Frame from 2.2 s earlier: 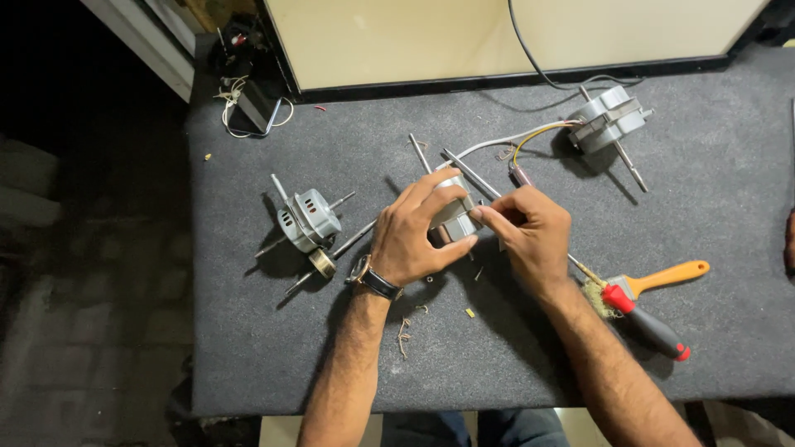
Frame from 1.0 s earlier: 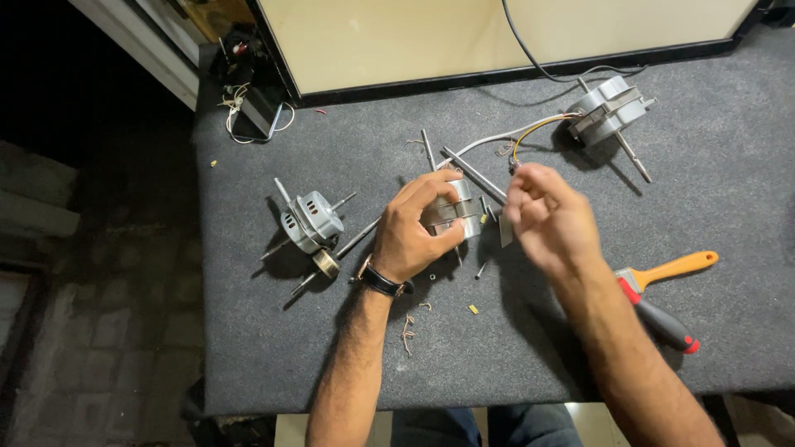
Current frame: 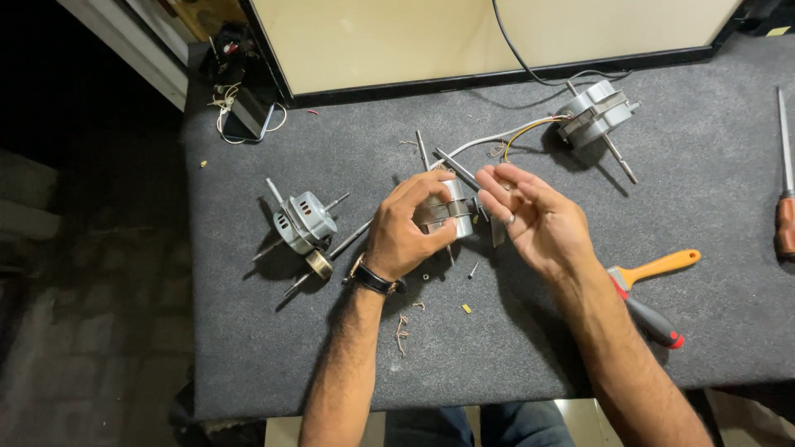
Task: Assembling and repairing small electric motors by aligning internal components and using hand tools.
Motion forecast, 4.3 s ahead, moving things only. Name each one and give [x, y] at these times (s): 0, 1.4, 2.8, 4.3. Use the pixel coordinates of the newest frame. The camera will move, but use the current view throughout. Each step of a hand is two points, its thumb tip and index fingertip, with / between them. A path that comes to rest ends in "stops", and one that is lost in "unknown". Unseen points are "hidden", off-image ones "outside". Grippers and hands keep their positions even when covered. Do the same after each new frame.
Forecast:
right hand: [519, 182]/[503, 171] [487, 187]/[485, 176] [461, 194]/[463, 189] [473, 191]/[465, 195]

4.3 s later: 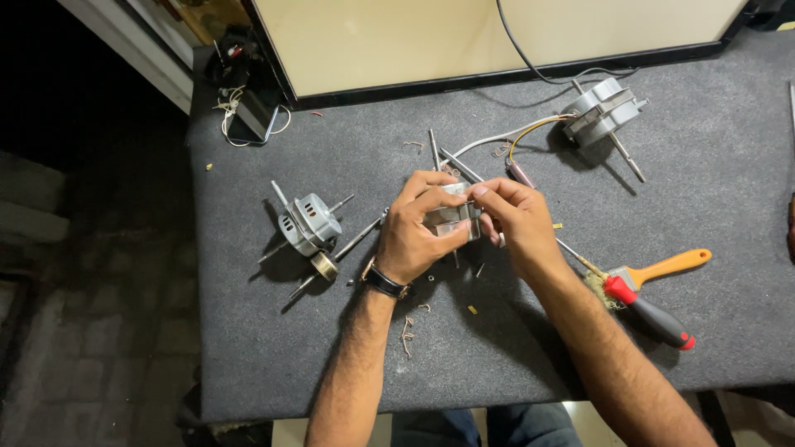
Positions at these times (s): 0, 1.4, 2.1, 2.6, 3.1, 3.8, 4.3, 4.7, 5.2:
long screwdriver with red and black handle: [584, 262] [631, 305] [546, 385] [526, 381] [543, 384] [538, 383] [535, 392] stops
left hand: [466, 222]/[464, 198] [462, 211]/[460, 201] stops
right hand: [478, 191]/[470, 195] [657, 405]/[666, 364] outside/[579, 440] outside/[548, 428] outside/[569, 428] outside/[556, 446] outside outside outside

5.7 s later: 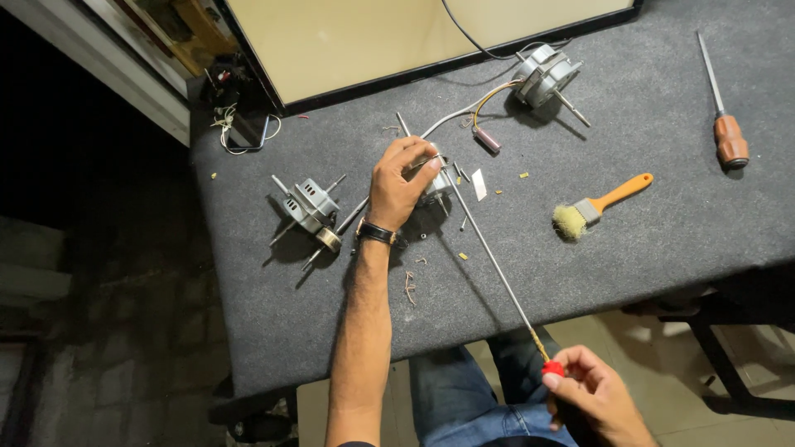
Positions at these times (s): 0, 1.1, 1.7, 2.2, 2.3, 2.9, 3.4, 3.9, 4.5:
long screwdriver with red and black handle: [525, 318] [522, 320] [517, 324] [518, 321] [517, 319] [515, 320] [515, 319] [575, 307] [562, 248]
left hand: [437, 162]/[436, 155] [436, 163]/[436, 154] [436, 164]/[439, 156] [432, 164]/[435, 154] [432, 164]/[436, 155] [436, 164]/[439, 155] [435, 164]/[439, 153] [432, 163]/[437, 149] [428, 202]/[410, 153]
right hand: [545, 380]/[555, 374] [557, 369]/[540, 367] [548, 368]/[536, 375] [547, 360]/[529, 362] [543, 359]/[524, 367] [522, 351]/[527, 369] [525, 341]/[522, 364] [584, 344]/[577, 356] [560, 280]/[568, 250]

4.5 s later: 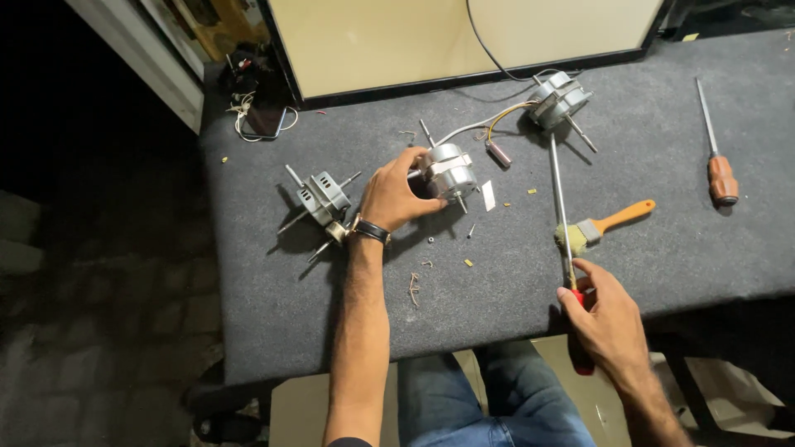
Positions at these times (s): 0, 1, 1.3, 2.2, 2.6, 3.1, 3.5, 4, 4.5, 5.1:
silver electric motor with grey cable: [447, 171] [440, 176] [440, 183] [423, 177] [428, 177] [432, 174] stops
small metal nut: [431, 240] [431, 240] [431, 240] [431, 240] [431, 240] [431, 240] [431, 240] hidden hidden [444, 165]
left hand: [443, 205]/[430, 156] [450, 190]/[407, 108] [454, 193]/[408, 108] [446, 183]/[425, 151] [452, 184]/[436, 148] [456, 184]/[442, 147] [457, 182]/[443, 144] [438, 165]/[434, 145] [433, 160]/[434, 138] [447, 157]/[446, 150]
right hand: [563, 292]/[571, 264] [450, 198]/[452, 155] [451, 201]/[454, 162] [485, 171]/[486, 163] [469, 179]/[475, 177] [548, 138]/[544, 130] [538, 139]/[537, 142] [429, 239]/[433, 241] [448, 160]/[447, 166] [451, 161]/[447, 153]

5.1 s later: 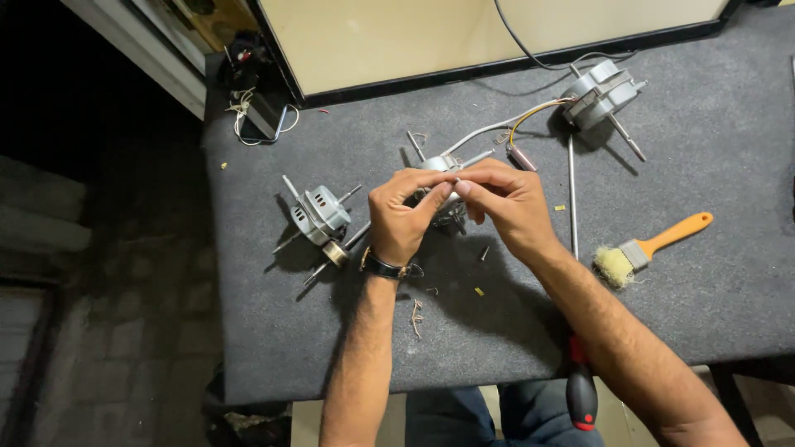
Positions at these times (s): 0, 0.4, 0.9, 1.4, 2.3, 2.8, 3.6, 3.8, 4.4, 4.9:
left hand: [451, 184]/[450, 177] [418, 168]/[428, 170] [403, 241]/[396, 230] [403, 222]/[397, 224] [430, 141]/[429, 138] [427, 143]/[428, 139] [433, 145]/[432, 142] [443, 166]/[445, 161] [441, 164]/[445, 163] [439, 163]/[451, 165]
right hand: [457, 186]/[453, 176] [487, 167]/[488, 148] [496, 166]/[500, 142] [485, 198]/[480, 187] [470, 189]/[470, 182] [459, 194]/[458, 165] [453, 190]/[454, 170] stops

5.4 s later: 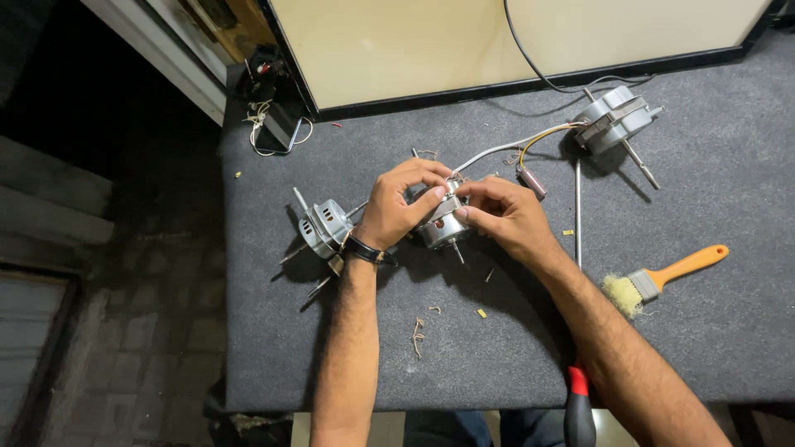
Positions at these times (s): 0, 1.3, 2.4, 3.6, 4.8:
silver electric motor with grey cable: [442, 216] [435, 220] [434, 218] [426, 216] [436, 220]
left hand: [445, 189]/[449, 189] [444, 190]/[446, 193] [444, 190]/[450, 182] [422, 220]/[418, 203] [443, 227]/[440, 211]
right hand: [459, 212]/[457, 192] [449, 219]/[447, 201] [449, 215]/[447, 195] [472, 210]/[468, 203] [489, 148]/[487, 144]

